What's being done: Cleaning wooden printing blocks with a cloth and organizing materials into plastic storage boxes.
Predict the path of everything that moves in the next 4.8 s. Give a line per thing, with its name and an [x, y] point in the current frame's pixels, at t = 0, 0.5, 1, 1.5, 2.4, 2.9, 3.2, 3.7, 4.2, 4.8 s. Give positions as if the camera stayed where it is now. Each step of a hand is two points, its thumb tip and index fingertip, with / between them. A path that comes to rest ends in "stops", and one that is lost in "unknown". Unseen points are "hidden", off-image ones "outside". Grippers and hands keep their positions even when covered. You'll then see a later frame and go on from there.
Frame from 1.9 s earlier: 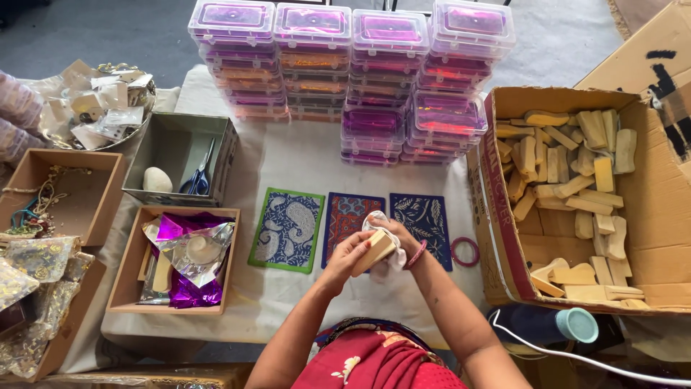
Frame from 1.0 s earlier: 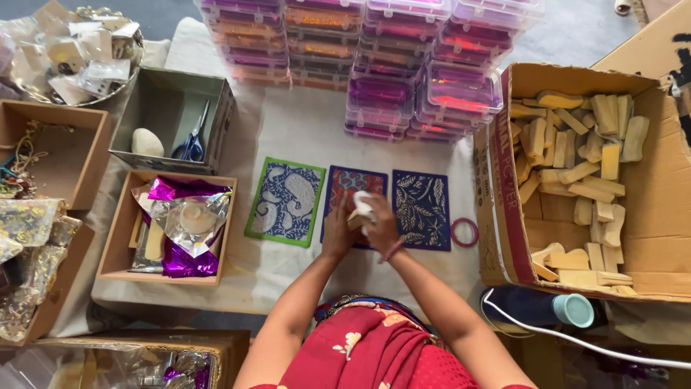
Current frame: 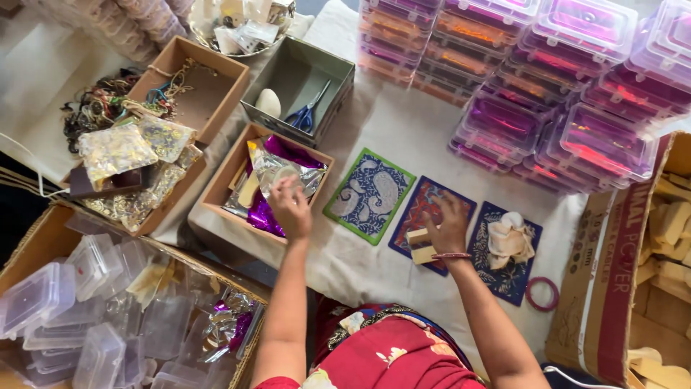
pale wooden block: [419, 237] [431, 237] [431, 237] [431, 237] [431, 237] [431, 237] [431, 237] [431, 237] [431, 237] [432, 245]
pale wooden block: [424, 255] [433, 245] [433, 245] [433, 245] [433, 245] [440, 257] [446, 258] [442, 265] [441, 266] [446, 236]
silver and purple foil sheet: [285, 173] [285, 173] [273, 171] [268, 159] [408, 183] [407, 192] stops
left hand: [300, 187]/[295, 177] [291, 187]/[282, 172] [285, 185]/[280, 169] [285, 178]/[271, 165] [388, 207]/[388, 194] [405, 225]/[403, 220] [406, 228]/[402, 223] [416, 232]/[413, 223] [416, 230]/[409, 219] [413, 236]/[407, 220]
right hand: [425, 213]/[436, 198] [339, 202]/[331, 186] [306, 176]/[296, 156] [302, 166]/[307, 158] [434, 203]/[446, 208] [429, 264]/[439, 231] [435, 267]/[442, 244] [435, 277]/[444, 267] [435, 277]/[441, 261] [437, 252]/[450, 242]

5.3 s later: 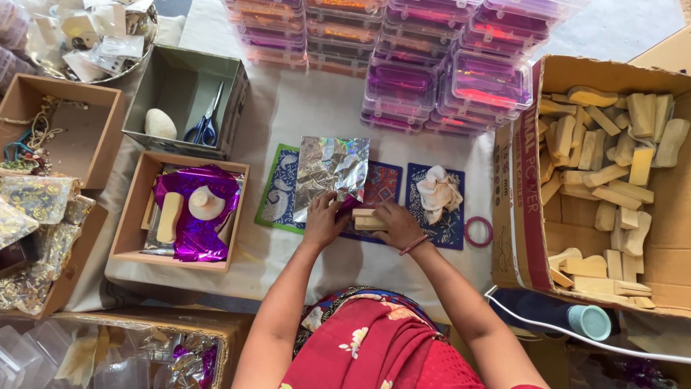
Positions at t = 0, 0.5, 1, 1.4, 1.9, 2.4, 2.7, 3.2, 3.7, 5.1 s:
pale wooden block: [367, 214] [353, 193] [353, 204] [361, 203] [359, 202] [359, 203] [358, 203] [359, 203] [359, 201] hidden
pale wooden block: [369, 224] [355, 201] [352, 214] [361, 210] [360, 211] [360, 212] [358, 212] [358, 214] hidden hidden
silver and purple foil sheet: [333, 176] [354, 186] [357, 187] [354, 192] [354, 192] [354, 192] [354, 192] [352, 190] [353, 187] [356, 185]
left hand: [347, 218]/[341, 204] [360, 236]/[367, 223] [354, 218]/[341, 190] [349, 218]/[348, 197] [347, 217]/[347, 196] [345, 217]/[346, 197] [342, 217]/[345, 198] [343, 219]/[346, 200] [345, 206]/[347, 200] [350, 201]/[345, 198]
right hand: [374, 234]/[375, 215] [358, 211]/[364, 193] [361, 219]/[357, 199] [365, 219]/[367, 200] [370, 220]/[369, 197] [368, 223]/[367, 198] [371, 218]/[368, 200] [365, 235]/[368, 227] [368, 210]/[369, 205] [362, 219]/[355, 204]

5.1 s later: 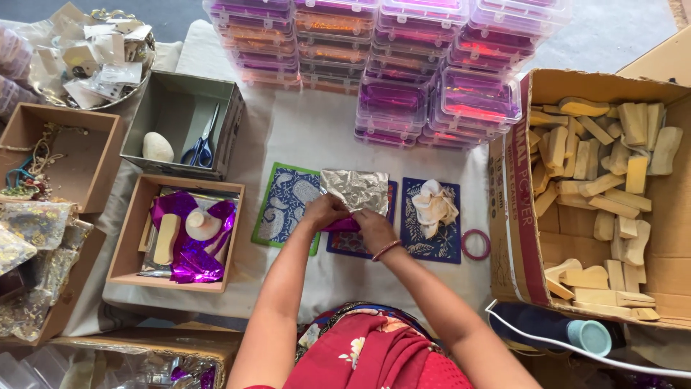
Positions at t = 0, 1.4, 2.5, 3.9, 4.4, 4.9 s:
left hand: [348, 215]/[343, 212] [356, 219]/[352, 216] [355, 217]/[350, 215] [357, 242]/[359, 222] [354, 227]/[351, 223] [349, 222]/[344, 219]
right hand: [360, 233]/[353, 218] [364, 210]/[363, 198] [366, 207]/[364, 201] [363, 234]/[365, 229] [366, 225]/[371, 219] [363, 219]/[368, 213]

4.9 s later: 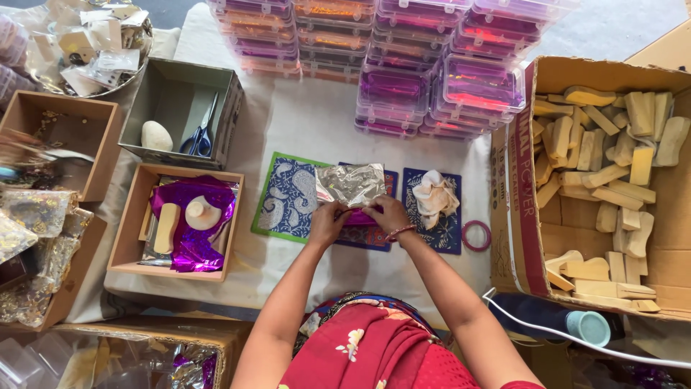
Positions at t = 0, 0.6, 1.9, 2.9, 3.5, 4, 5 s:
left hand: [350, 212]/[345, 209] [350, 210]/[348, 207] [346, 228]/[353, 213] [348, 216]/[354, 201] [347, 214]/[352, 202] [354, 213]/[353, 191] [351, 217]/[356, 204]
right hand: [364, 210]/[369, 203] [362, 216]/[360, 210] [362, 221]/[361, 205] [361, 215]/[359, 202] [362, 200]/[364, 192] [366, 213]/[358, 195] [364, 198]/[369, 172]

